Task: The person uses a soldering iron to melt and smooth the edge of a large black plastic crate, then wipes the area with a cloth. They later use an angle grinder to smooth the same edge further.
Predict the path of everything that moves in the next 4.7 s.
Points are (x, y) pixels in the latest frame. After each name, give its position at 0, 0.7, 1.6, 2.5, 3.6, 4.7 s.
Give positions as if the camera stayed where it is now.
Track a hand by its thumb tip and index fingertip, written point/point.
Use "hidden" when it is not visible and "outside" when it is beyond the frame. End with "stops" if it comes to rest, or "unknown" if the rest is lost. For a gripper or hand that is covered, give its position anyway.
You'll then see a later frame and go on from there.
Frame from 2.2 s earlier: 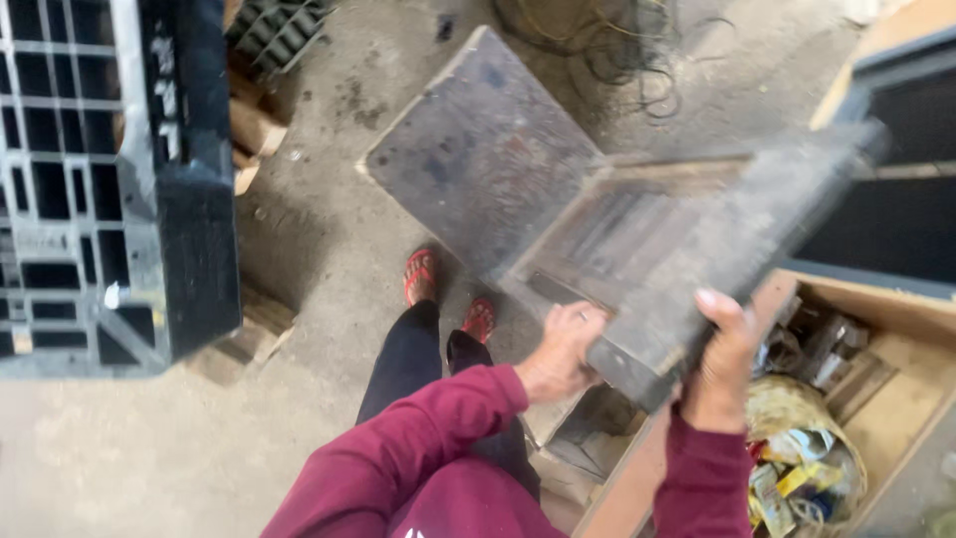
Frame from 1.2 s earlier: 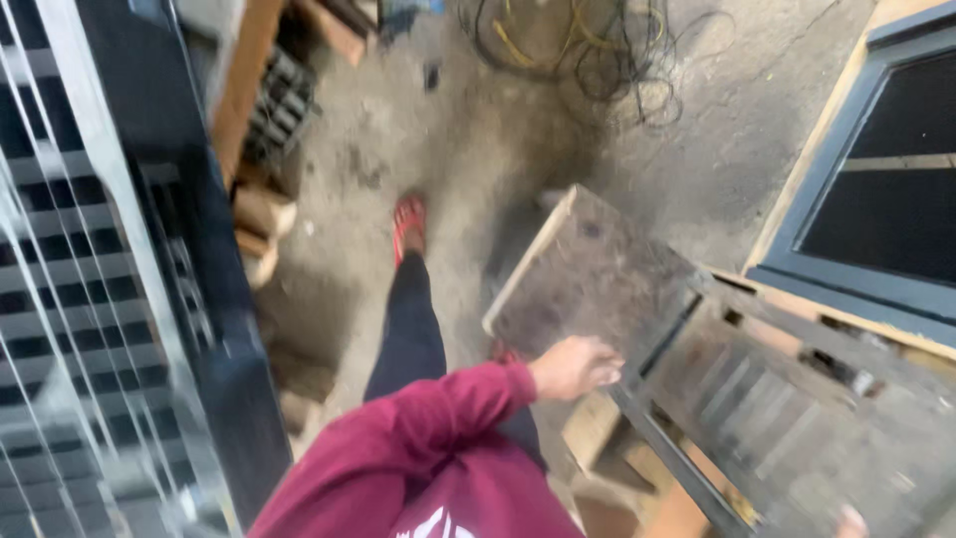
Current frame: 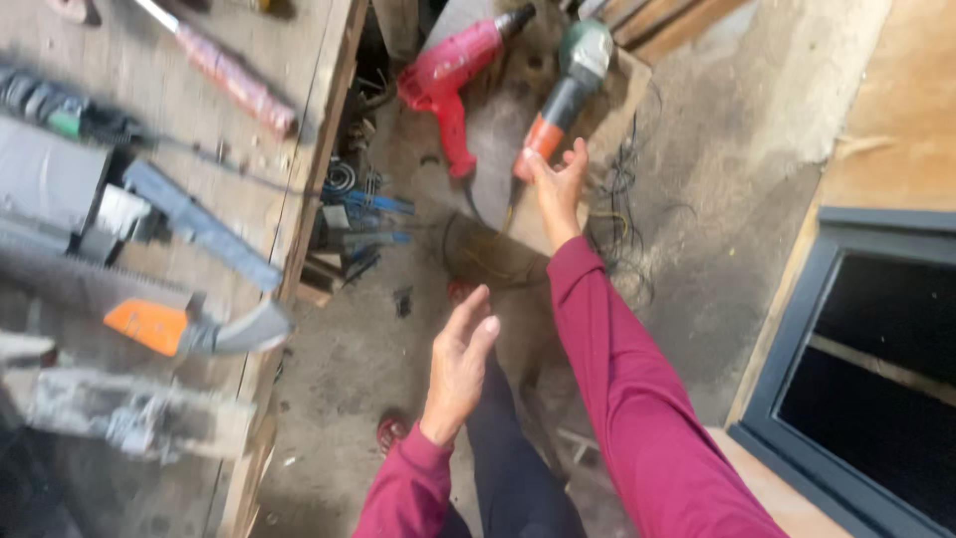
orange and gray angle grinder: (565, 102) (553, 258) outside outside outside outside
left hand: (492, 324)/(484, 290) (529, 303)/(507, 267) outside outside outside outside
right hand: (528, 152)/(577, 138) (524, 287)/(546, 262) outside outside outside outside

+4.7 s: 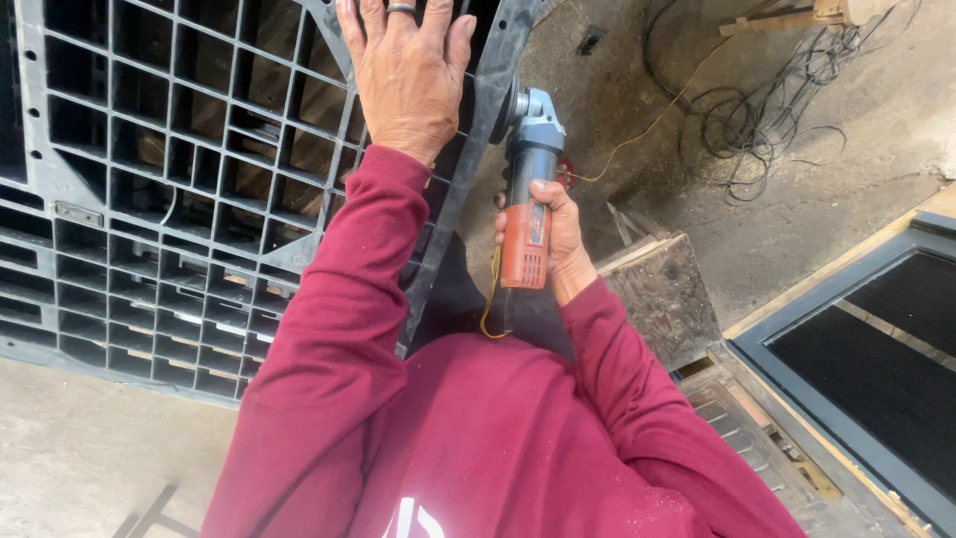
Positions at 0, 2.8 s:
orange and gray angle grinder: (530, 187) (516, 214)
right hand: (537, 184)/(510, 180) (523, 215)/(495, 208)

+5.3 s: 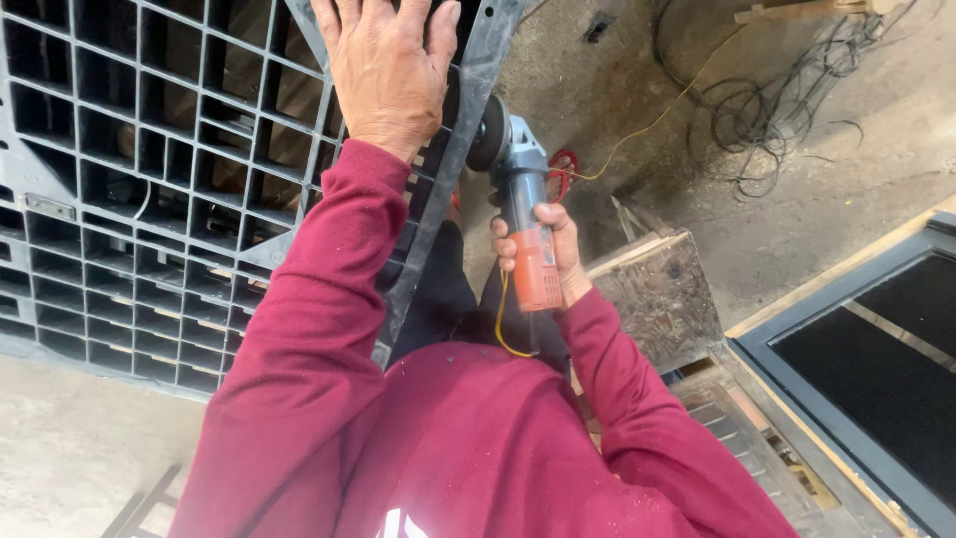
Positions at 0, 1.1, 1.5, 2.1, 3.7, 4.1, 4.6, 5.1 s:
orange and gray angle grinder: (527, 214) (522, 203) (528, 217) (525, 205) (521, 215) (521, 210) (510, 230) (505, 233)
right hand: (542, 207)/(497, 202) (523, 205)/(506, 202) (512, 236)/(521, 199) (514, 231)/(529, 167) (512, 232)/(528, 168) (501, 236)/(531, 185) (491, 251)/(508, 210) (505, 245)/(487, 233)

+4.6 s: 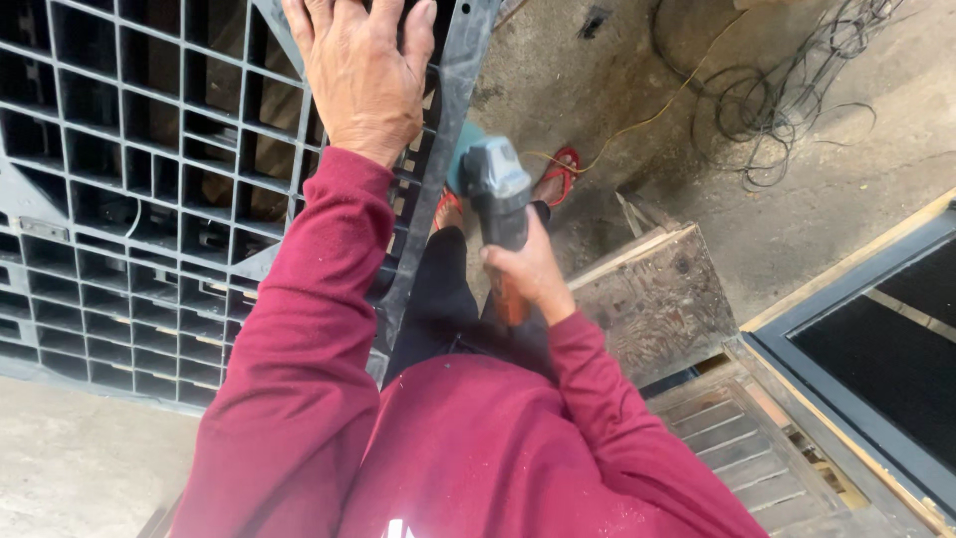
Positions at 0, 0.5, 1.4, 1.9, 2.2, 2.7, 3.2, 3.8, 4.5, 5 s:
orange and gray angle grinder: (505, 227) (500, 231) (496, 225) (499, 193) (499, 200) (517, 186) (524, 180) (532, 188) (522, 173) (497, 247)
right hand: (486, 249)/(503, 207) (500, 243)/(482, 231) (482, 246)/(500, 186) (487, 222)/(507, 166) (485, 224)/(506, 168) (504, 216)/(529, 157) (512, 208)/(541, 147) (515, 213)/(550, 148) (514, 183)/(514, 161) (506, 250)/(474, 255)

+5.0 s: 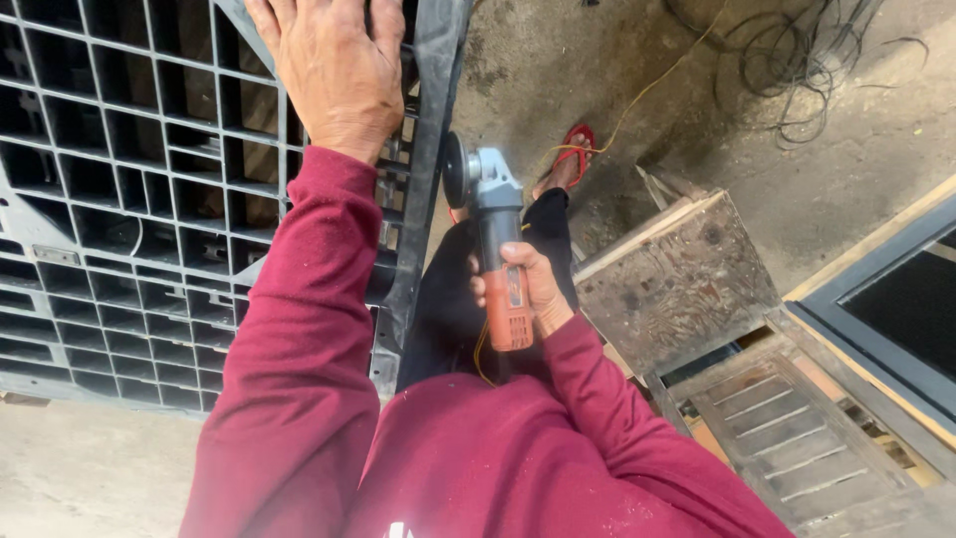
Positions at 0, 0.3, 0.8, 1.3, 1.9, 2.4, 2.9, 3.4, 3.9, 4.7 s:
orange and gray angle grinder: (500, 245) (511, 220) (559, 211) (897, 72) outside outside outside outside outside outside
left hand: outside outside outside (697, 182)/(705, 128) outside outside outside outside outside outside
right hand: (509, 248)/(478, 256) (532, 218)/(486, 218) (576, 218)/(522, 214) (935, 69)/(856, 41) outside outside outside outside outside outside

